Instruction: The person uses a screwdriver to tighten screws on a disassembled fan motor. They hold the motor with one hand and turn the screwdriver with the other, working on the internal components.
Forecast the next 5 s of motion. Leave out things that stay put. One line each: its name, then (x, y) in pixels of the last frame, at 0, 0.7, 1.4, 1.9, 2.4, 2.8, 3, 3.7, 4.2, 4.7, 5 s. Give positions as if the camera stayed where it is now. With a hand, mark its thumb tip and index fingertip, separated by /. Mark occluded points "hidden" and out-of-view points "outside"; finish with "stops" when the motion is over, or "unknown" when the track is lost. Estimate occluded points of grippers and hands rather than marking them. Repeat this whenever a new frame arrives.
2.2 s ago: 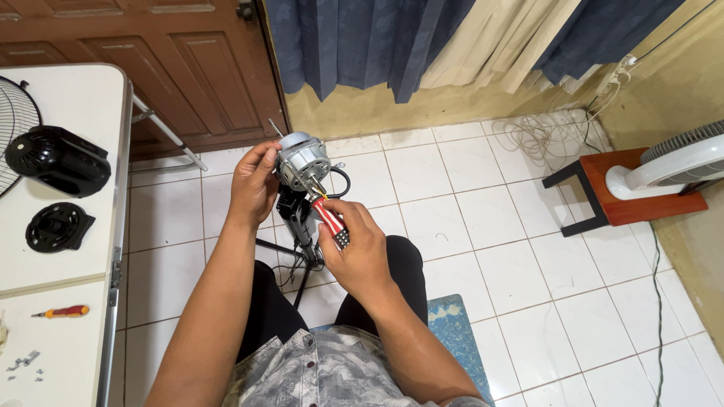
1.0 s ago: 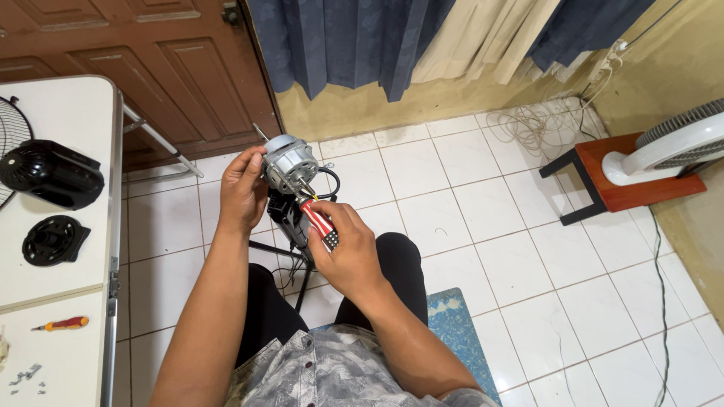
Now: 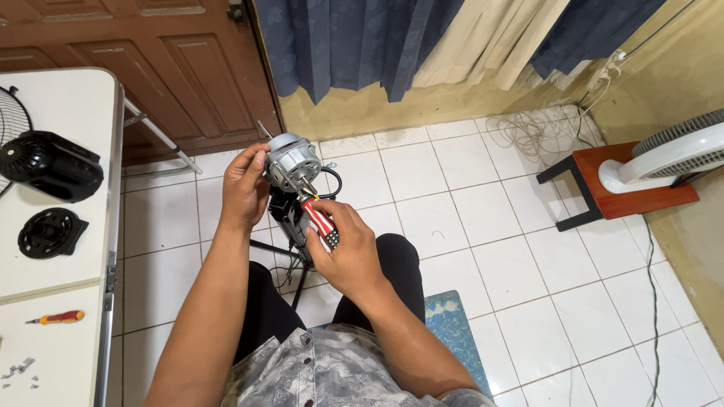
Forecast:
stars-and-stripes handled screwdriver: (317, 217) (316, 217) (315, 217) (317, 215) (318, 216) (319, 217) (320, 216) (318, 217) (314, 211) (319, 207) (319, 201)
left hand: (261, 154)/(268, 148) (260, 155)/(267, 149) (261, 156)/(268, 149) (260, 155)/(266, 149) (261, 155)/(267, 150) (261, 157)/(267, 150) (260, 158)/(266, 151) (263, 156)/(266, 147) (261, 152)/(265, 136) (277, 150)/(282, 129) (276, 152)/(285, 130)
right hand: (309, 229)/(315, 204) (310, 230)/(314, 204) (309, 230)/(315, 204) (310, 228)/(315, 202) (311, 230)/(317, 204) (313, 230)/(318, 204) (315, 228)/(320, 204) (313, 225)/(316, 208) (314, 217)/(314, 203) (317, 215)/(323, 198) (324, 207)/(329, 198)

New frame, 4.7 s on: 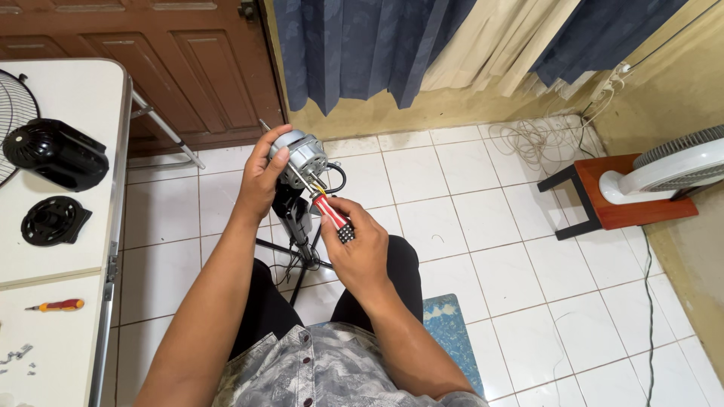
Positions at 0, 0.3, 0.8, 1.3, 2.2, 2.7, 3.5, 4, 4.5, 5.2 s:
left hand: (286, 150)/(290, 129) (285, 152)/(294, 131) (310, 193)/(296, 137) (312, 196)/(295, 135) (314, 190)/(293, 136) (314, 190)/(291, 136) (317, 186)/(294, 134) (313, 186)/(289, 133) stops

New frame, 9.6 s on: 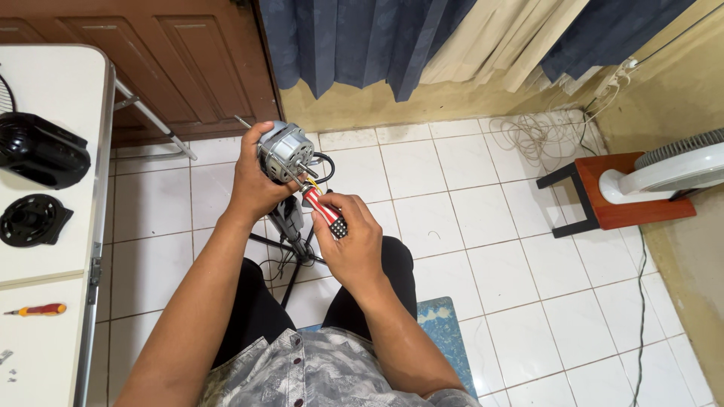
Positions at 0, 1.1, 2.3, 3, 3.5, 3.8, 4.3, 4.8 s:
stars-and-stripes handled screwdriver: (318, 203) (319, 199) (308, 192) (313, 195) (319, 205) (323, 204) (313, 208) (310, 211)
left hand: (306, 177)/(271, 125) (303, 174)/(273, 120) (305, 177)/(275, 119) (298, 177)/(269, 123) (250, 160)/(264, 142) (259, 151)/(270, 143) stops
right hand: (314, 213)/(322, 198) (315, 206)/(324, 195) (309, 198)/(317, 190) (314, 196)/(325, 188) (318, 213)/(329, 202) (323, 208)/(338, 201) (311, 216)/(324, 206) (309, 222)/(315, 205)

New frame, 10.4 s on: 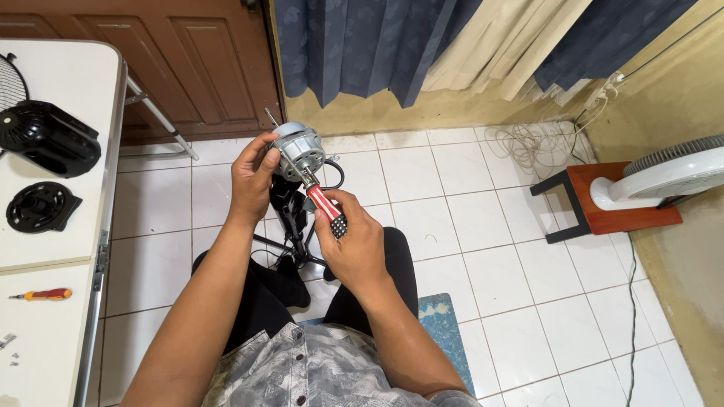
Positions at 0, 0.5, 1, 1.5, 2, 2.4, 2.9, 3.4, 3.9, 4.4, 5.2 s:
stars-and-stripes handled screwdriver: (321, 202) (320, 204) (320, 203) (319, 203) (319, 201) (324, 199) (321, 197) (320, 193) (323, 191) (326, 191) (330, 191)
left hand: (275, 153)/(278, 137) (275, 153)/(277, 136) (275, 153)/(277, 137) (275, 154)/(277, 138) (276, 155)/(277, 138) (275, 157)/(275, 139) (273, 146)/(272, 136) (268, 143)/(272, 140) (263, 138)/(272, 136) (267, 138)/(270, 134) (267, 135)/(272, 118)
right hand: (316, 211)/(325, 192) (316, 212)/(325, 193) (315, 214)/(325, 192) (314, 217)/(326, 194) (313, 215)/(325, 193) (320, 209)/(330, 188) (319, 209)/(325, 193) (318, 212)/(318, 190) (323, 205)/(326, 187) (326, 200)/(333, 187) (327, 199)/(335, 186)

